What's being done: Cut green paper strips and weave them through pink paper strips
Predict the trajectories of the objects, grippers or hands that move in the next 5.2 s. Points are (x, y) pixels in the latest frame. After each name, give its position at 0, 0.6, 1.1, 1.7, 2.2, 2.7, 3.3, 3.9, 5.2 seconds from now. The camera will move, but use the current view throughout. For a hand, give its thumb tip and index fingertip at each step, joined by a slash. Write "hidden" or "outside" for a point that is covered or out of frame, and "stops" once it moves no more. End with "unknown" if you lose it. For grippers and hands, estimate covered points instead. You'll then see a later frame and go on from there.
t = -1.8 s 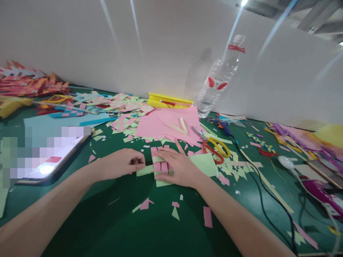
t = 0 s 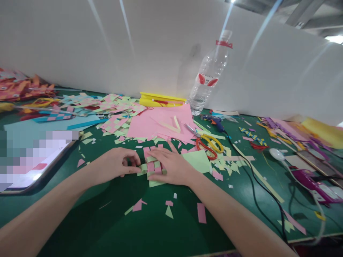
pink and green woven paper strips: (152, 163) (152, 164) (155, 163) stops
left hand: (143, 169)/(138, 170) (146, 166)/(139, 170) (149, 160)/(147, 162) (154, 172)/(161, 169) (152, 171)/(157, 170) (152, 171)/(155, 170) (153, 171)/(159, 169) (150, 168)/(155, 168) (144, 168)/(142, 167)
right hand: (148, 180)/(145, 154) (148, 180)/(145, 155) (149, 179)/(146, 150) (165, 167)/(165, 162) (163, 169)/(162, 161) (162, 169)/(163, 166) (163, 169)/(163, 165) (163, 169)/(163, 165) (163, 168)/(162, 163)

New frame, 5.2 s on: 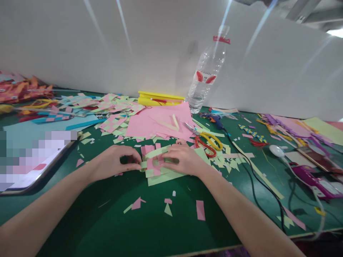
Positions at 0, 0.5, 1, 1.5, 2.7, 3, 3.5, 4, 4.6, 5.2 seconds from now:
pink and green woven paper strips: (155, 161) (157, 161) (161, 161) (162, 160) (161, 160) (162, 160) (163, 160) (162, 160) (161, 160) (159, 162)
left hand: (142, 167)/(140, 166) (146, 169)/(145, 166) (148, 169)/(152, 167) (147, 171)/(150, 166) (149, 167)/(153, 168) (148, 166)/(149, 161) (149, 169)/(148, 165) (149, 167)/(149, 165) stops
right hand: (161, 166)/(160, 161) (162, 165)/(162, 163) (171, 148)/(171, 154) (170, 161)/(167, 142) (165, 164)/(162, 147) (170, 164)/(166, 141) (173, 176)/(165, 146) (170, 177)/(162, 148) (164, 174)/(158, 146) (158, 179)/(152, 151)

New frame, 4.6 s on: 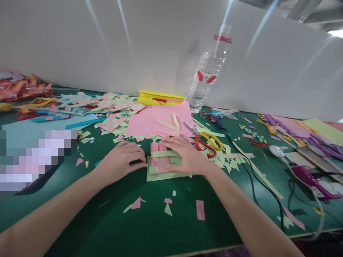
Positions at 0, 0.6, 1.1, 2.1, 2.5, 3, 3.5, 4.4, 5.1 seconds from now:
left hand: (148, 164)/(145, 164) (148, 166)/(147, 166) (149, 165)/(149, 165) (148, 169)/(160, 168) (149, 166)/(157, 164) (154, 172)/(157, 148) (152, 173)/(158, 148) (151, 166)/(157, 151) (149, 166)/(159, 167)
right hand: (164, 174)/(159, 146) (158, 179)/(152, 151) (156, 176)/(150, 151) (166, 165)/(160, 149) (164, 167)/(160, 148) (159, 174)/(154, 151) (159, 173)/(154, 151) (160, 168)/(157, 150) (169, 154)/(168, 149)

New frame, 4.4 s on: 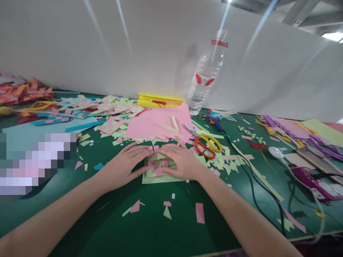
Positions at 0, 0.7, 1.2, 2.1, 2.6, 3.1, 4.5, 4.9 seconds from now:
left hand: (150, 169)/(156, 154) (148, 169)/(158, 170) (149, 169)/(158, 170) (147, 158)/(151, 152) (150, 159)/(150, 155) (145, 153)/(143, 146) (147, 154)/(147, 153) (147, 155)/(146, 153)
right hand: (159, 170)/(156, 152) (168, 156)/(167, 151) (169, 160)/(170, 156) (165, 149)/(161, 149) (160, 153)/(157, 151) (158, 157)/(154, 149) (156, 160)/(156, 149) (156, 161)/(160, 152)

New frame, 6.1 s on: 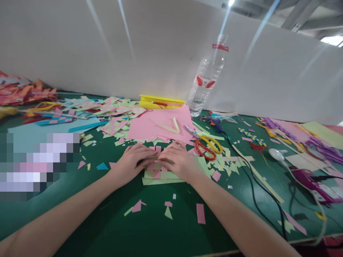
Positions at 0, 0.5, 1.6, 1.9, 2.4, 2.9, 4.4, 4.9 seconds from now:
left hand: (152, 158)/(158, 154) (147, 156)/(147, 155) (149, 162)/(154, 157) (153, 170)/(159, 157) (153, 169)/(161, 157) (154, 170)/(161, 157) (148, 156)/(154, 152) (142, 158)/(143, 156)
right hand: (157, 162)/(158, 162) (166, 154)/(165, 150) (168, 154)/(166, 155) (168, 153)/(166, 154) (169, 154)/(166, 155) (169, 152)/(169, 153) (176, 153)/(173, 158) (171, 154)/(170, 158)

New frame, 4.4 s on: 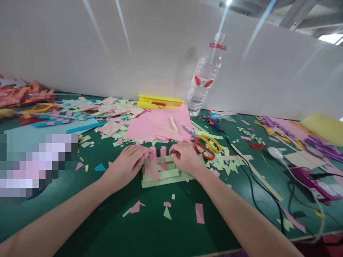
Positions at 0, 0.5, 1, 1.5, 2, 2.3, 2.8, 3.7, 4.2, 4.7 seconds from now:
pink and green woven paper strips: (158, 166) (157, 165) (157, 166) (157, 166) (156, 165) (156, 165) (157, 164) (157, 159) (149, 142) (149, 143)
left hand: (146, 157)/(153, 152) (141, 159)/(141, 157) (141, 171)/(142, 164) (143, 172)/(144, 164) (143, 169)/(143, 166) (144, 167)/(144, 168) (146, 160)/(146, 164) (150, 159)/(160, 155) (145, 145)/(146, 149) (147, 145)/(149, 150)
right hand: (174, 153)/(171, 158) (169, 154)/(169, 158) (162, 180)/(164, 159) (164, 179)/(165, 159) (164, 180)/(163, 158) (164, 180)/(162, 159) (164, 179)/(163, 159) (180, 138)/(169, 140) (157, 156)/(156, 148) (157, 156)/(155, 151)

